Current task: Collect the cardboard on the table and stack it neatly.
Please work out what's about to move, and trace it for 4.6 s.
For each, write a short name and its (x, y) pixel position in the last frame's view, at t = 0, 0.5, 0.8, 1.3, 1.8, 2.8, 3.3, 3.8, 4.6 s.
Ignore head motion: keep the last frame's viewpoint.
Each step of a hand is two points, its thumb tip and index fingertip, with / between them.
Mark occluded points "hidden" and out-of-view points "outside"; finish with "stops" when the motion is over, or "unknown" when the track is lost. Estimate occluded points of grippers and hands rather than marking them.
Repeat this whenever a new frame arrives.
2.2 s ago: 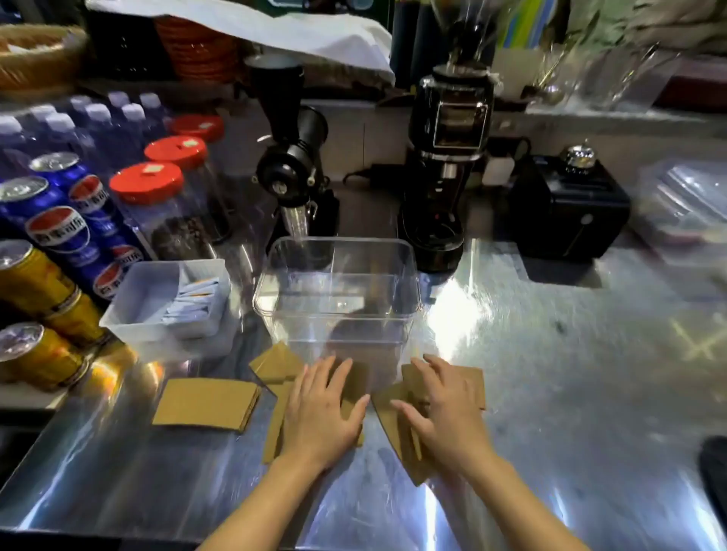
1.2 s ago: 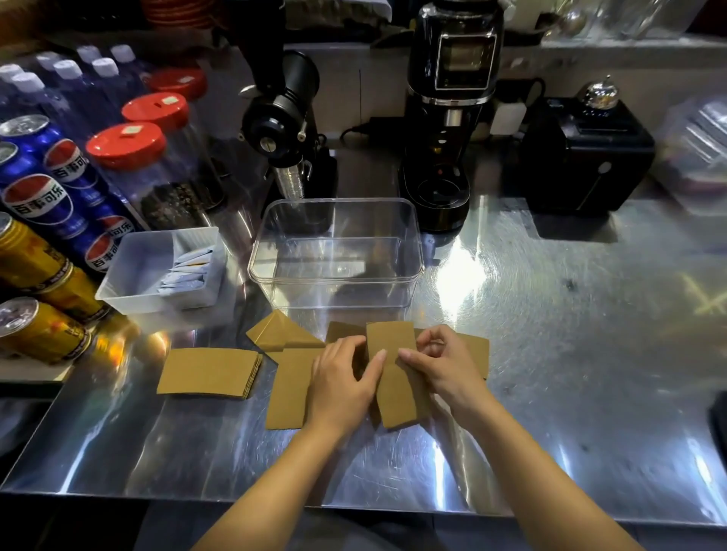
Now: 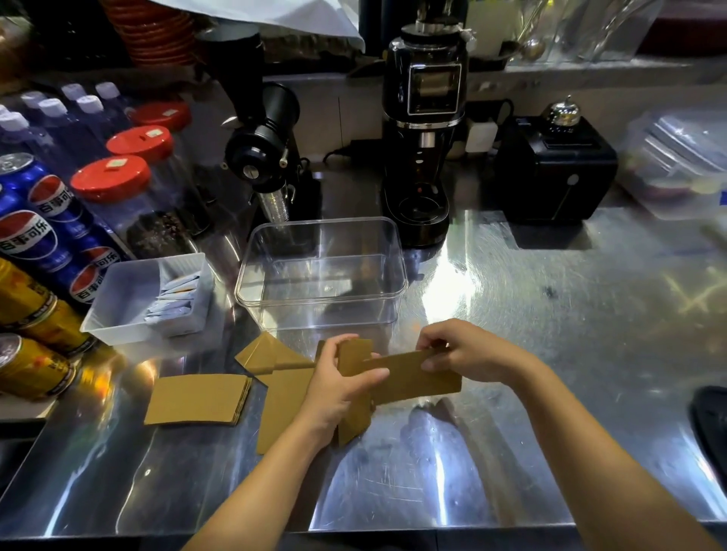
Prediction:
brown cardboard sleeve: (354, 400) (357, 414) (362, 460) (301, 438) (281, 436) (278, 475) (236, 438) (237, 432) (289, 443)
brown cardboard sleeve: (413, 376) (365, 352) (353, 395) (279, 426) (258, 428) hidden hidden hidden hidden
brown cardboard sleeve: (325, 363) (325, 363) (325, 363) (318, 384) (313, 396) (223, 429) (168, 433) (187, 421) hidden
brown cardboard sleeve: (282, 407) (282, 407) (282, 407) (282, 407) (282, 407) (282, 407) (284, 397) (286, 405) (303, 382)
left hand: (388, 374)/(363, 341) (369, 366)/(367, 356) (366, 372)/(388, 371) (310, 385)/(307, 366) (278, 379)/(281, 364) (288, 391)/(313, 383) (228, 381)/(239, 363) (228, 378)/(240, 360) (281, 362)/(311, 368)
right hand: (422, 362)/(420, 362) (395, 335)/(394, 314) (367, 352)/(364, 340) (336, 374)/(348, 337) (342, 375)/(360, 354) (298, 364)/(294, 366) (281, 417)/(297, 362) (283, 409)/(302, 367) (322, 343)/(328, 334)

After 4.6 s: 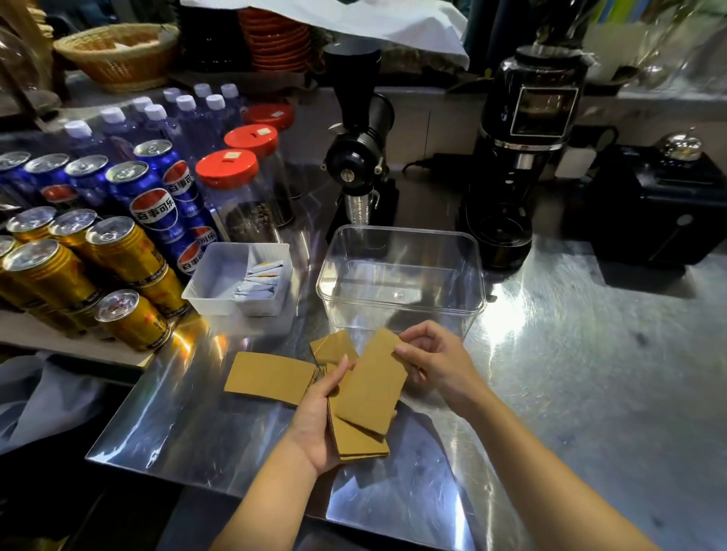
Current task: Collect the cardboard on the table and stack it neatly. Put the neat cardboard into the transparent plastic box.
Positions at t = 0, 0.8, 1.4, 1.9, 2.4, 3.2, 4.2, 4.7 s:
brown cardboard sleeve: (358, 437) (312, 429) (314, 408) hidden hidden hidden hidden hidden
brown cardboard sleeve: (374, 382) (302, 413) (309, 401) hidden hidden hidden hidden hidden
brown cardboard sleeve: (334, 349) (339, 355) (367, 359) (357, 388) (374, 431) (413, 380) (407, 382) (414, 383)
left hand: (356, 359)/(381, 370) (305, 365)/(327, 360) (314, 362)/(312, 350) (355, 363)/(343, 337) (410, 411)/(428, 397) (382, 350)/(390, 368) (399, 386)/(388, 367) (375, 383)/(380, 371)
right hand: (395, 347)/(402, 340) (341, 377)/(372, 363) (383, 365)/(391, 356) (380, 387)/(387, 388) (389, 396)/(369, 359) (437, 358)/(436, 372) (439, 363)/(436, 377) (444, 394)/(451, 371)

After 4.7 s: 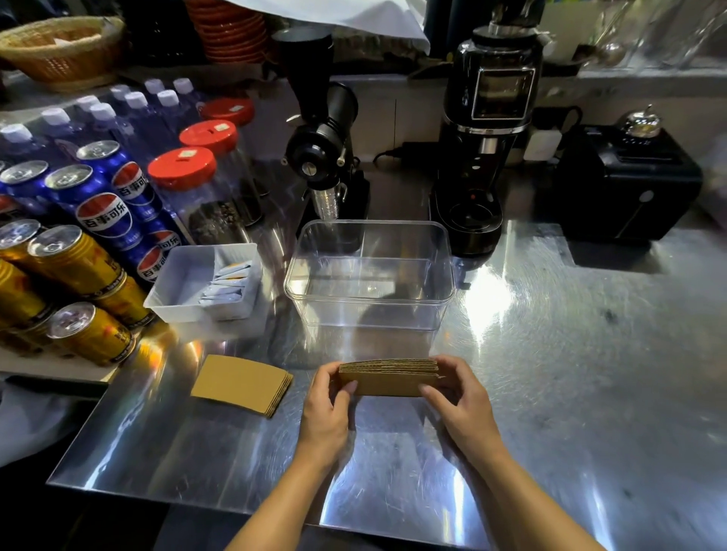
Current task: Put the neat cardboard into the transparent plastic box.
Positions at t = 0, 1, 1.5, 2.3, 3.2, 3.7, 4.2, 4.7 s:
stack of brown cardboard sleeves: (241, 384) (241, 384) (238, 387) (391, 368) (391, 379) (385, 383) (394, 382) (393, 380)
brown cardboard sleeve: (389, 377) (244, 372) (241, 379) hidden hidden hidden hidden hidden
left hand: (350, 381)/(353, 368) (216, 355)/(210, 344) (221, 379)/(214, 367) (375, 385)/(368, 354) (361, 345)/(366, 329) (381, 409)/(366, 353) (359, 403)/(362, 367) (359, 398)/(360, 363)
right hand: (418, 386)/(423, 363) (277, 374)/(290, 361) (266, 383)/(287, 372) (430, 389)/(430, 354) (420, 351)/(413, 353) (426, 353)/(416, 360) (414, 375)/(426, 343) (432, 395)/(431, 360)

